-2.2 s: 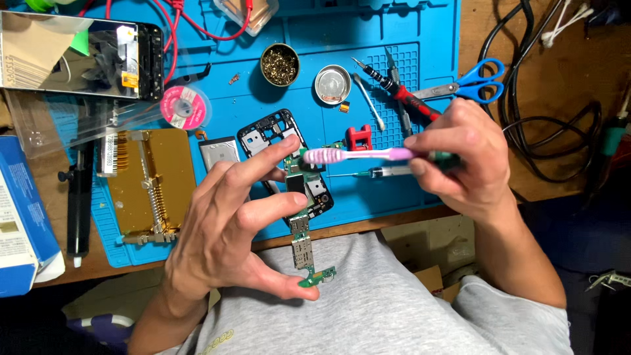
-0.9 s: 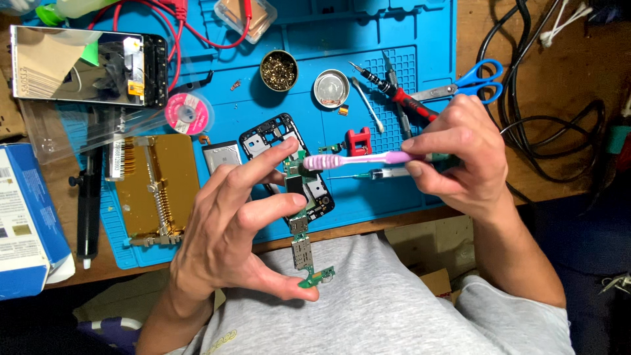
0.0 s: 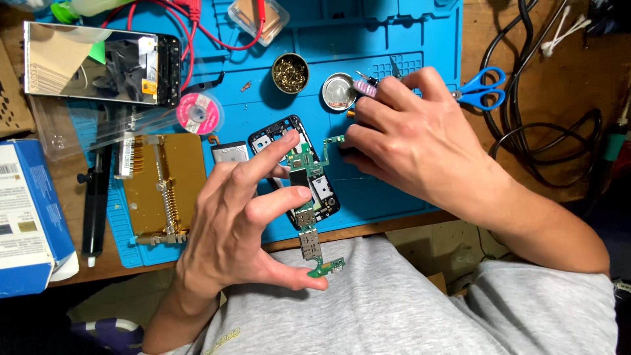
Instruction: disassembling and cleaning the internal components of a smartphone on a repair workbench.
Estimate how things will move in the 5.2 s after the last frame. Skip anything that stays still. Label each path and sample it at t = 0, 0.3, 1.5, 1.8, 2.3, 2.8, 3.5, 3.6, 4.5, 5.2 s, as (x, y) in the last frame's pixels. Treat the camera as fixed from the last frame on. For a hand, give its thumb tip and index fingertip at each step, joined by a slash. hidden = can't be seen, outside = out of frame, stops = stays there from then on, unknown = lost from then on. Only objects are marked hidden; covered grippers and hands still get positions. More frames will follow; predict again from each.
pink and green toothbrush: (369, 90) (411, 116) stops
green phone motherboard: (305, 206) (304, 209) (309, 208) (311, 211) (315, 207) (321, 198) (329, 185) (330, 185) (328, 184) (336, 185)
left hand: (331, 288)/(299, 193) (330, 290)/(301, 195) (331, 289)/(306, 198) (334, 285)/(308, 200) (334, 280)/(315, 209) (325, 212)/(293, 154) (335, 187)/(316, 173) (334, 187)/(315, 172) (328, 189)/(315, 178) (335, 193)/(324, 180)
right hand: (341, 148)/(365, 138) (348, 145)/(361, 129) (361, 154)/(368, 138) (340, 174)/(341, 164) (334, 179)/(338, 165) (341, 169)/(353, 158) (345, 175)/(353, 170) (346, 175)/(353, 173) (356, 185)/(365, 153) (350, 184)/(362, 169)

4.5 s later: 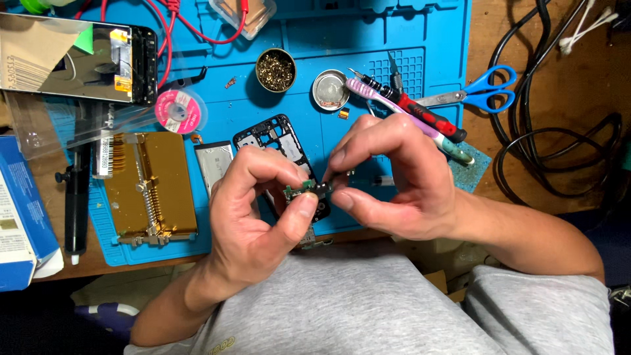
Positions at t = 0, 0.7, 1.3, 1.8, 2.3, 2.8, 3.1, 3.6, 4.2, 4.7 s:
green phone motherboard: (308, 193) (316, 195) (316, 197) (311, 198) (284, 224) (240, 204) (243, 194) (259, 180) stops
left hand: (308, 198)/(295, 185) (315, 202)/(304, 188) (316, 204)/(305, 191) (304, 205)/(298, 189) (272, 227)/(270, 220) (215, 186)/(206, 176) (220, 175)/(196, 145) (290, 247)/(232, 140) (289, 235)/(240, 137) (295, 243)/(243, 134)
right hand: (338, 196)/(348, 161) (332, 194)/(345, 178) (340, 205)/(343, 187) (338, 197)/(334, 183) (314, 241)/(311, 205) (294, 249)/(298, 225) (292, 236)/(308, 217) (295, 244)/(305, 222) (297, 238)/(302, 213) (290, 240)/(299, 215)

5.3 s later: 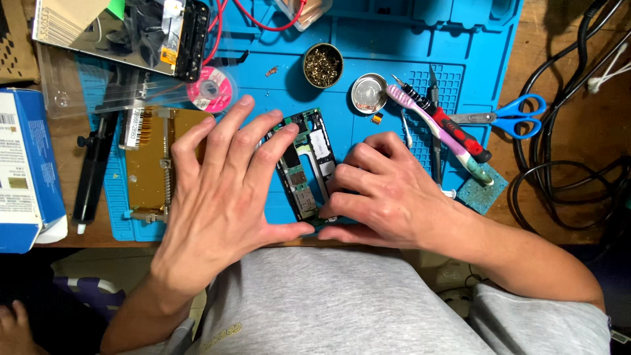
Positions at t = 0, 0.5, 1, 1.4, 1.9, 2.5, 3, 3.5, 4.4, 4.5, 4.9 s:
green phone motherboard: (296, 173) (293, 172) (296, 172) (296, 173) (280, 169) (292, 177) (292, 181) (316, 169) (314, 162) (315, 161) (319, 159)
left hand: (313, 234)/(291, 127) (310, 231)/(277, 118) (313, 240)/(293, 128) (315, 230)/(292, 128) (320, 234)/(245, 134) (287, 232)/(242, 124) (256, 177)/(231, 127) (292, 161)/(272, 121) (268, 118)/(272, 119) (271, 118)/(273, 123) (280, 119)/(266, 133)
right hand: (313, 236)/(331, 208) (327, 224)/(332, 190) (331, 220)/(341, 194) (330, 215)/(340, 199) (340, 233)/(345, 206) (339, 257)/(333, 240) (336, 237)/(325, 230) (346, 205)/(334, 155) (328, 204)/(322, 174) (328, 202)/(320, 174) (325, 191)/(328, 179)

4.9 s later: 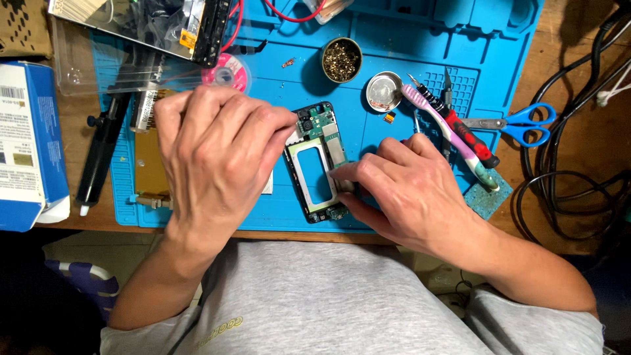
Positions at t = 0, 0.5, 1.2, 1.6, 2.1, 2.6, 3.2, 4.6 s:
left hand: (299, 110)/(284, 123) (285, 108)/(287, 117) (307, 119)/(297, 127) (306, 121)/(308, 120) (306, 121)/(307, 121) (306, 122)/(303, 103) (322, 213)/(303, 195) (315, 198)/(300, 211)
right hand: (338, 187)/(342, 174) (329, 189)/(336, 159) (326, 193)/(336, 153) (333, 199)/(332, 148) (338, 198)/(330, 144) (330, 218)/(322, 150) (330, 216)/(343, 202) (336, 201)/(339, 197)

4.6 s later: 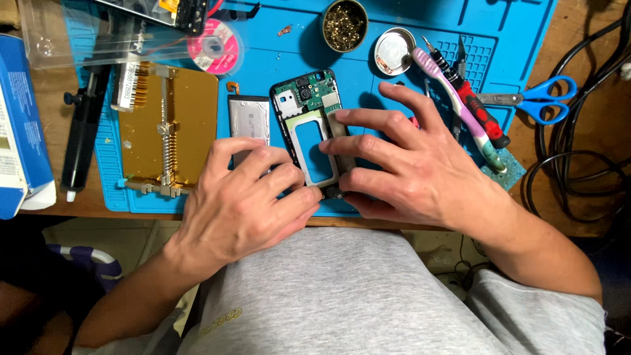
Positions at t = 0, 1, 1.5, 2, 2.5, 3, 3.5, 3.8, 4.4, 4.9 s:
green phone motherboard: (336, 129) (338, 127) (366, 131) (420, 113) (405, 151) (385, 168) (379, 163) (374, 161) (463, 82) (455, 70)
black phone midframe: (314, 135) (314, 133) (336, 143) (396, 130) (370, 169) (354, 182) (351, 173) (346, 179) (429, 89) (423, 80)
left hand: (317, 182)/(302, 195) (330, 191)/(305, 178) (341, 210)/(321, 196) (392, 229)/(370, 189) (338, 124)/outside (324, 120)/(337, 72) (337, 121)/(339, 70) (330, 110)/(331, 61) (382, 191)/(383, 141) (387, 183)/(380, 169)
right hand: (340, 184)/(344, 180) (343, 209)/(346, 152) (384, 177)/(387, 76) (417, 152)/(393, 114) (388, 218)/(358, 142) (381, 201)/(362, 185) (372, 190)/(396, 188) (365, 215)/(349, 181) (425, 194)/(398, 100) (414, 186)/(389, 89)

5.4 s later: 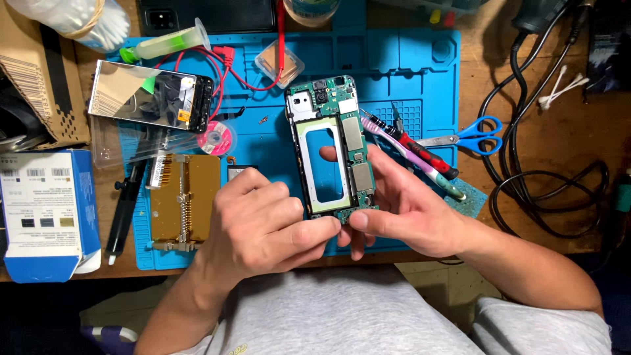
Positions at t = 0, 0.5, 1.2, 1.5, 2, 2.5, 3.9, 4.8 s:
green phone motherboard: (353, 137) (349, 140) (344, 144) stops
black phone midframe: (330, 150) (327, 153) (324, 159) (322, 159) (323, 157) (322, 154) (325, 155) (323, 161)
left hand: (334, 245)/(330, 221) (331, 247)/(326, 227) (334, 242)/(327, 227) (335, 230)/(326, 223) (337, 227)/(319, 219) (333, 231)/(328, 220) (321, 219)/(336, 223) (332, 236)/(336, 210)
right hand: (351, 218)/(327, 148) (351, 220)/(325, 148) (352, 221)/(321, 168) (349, 220)/(323, 176) (346, 221)/(323, 168) (350, 224)/(319, 166) stops

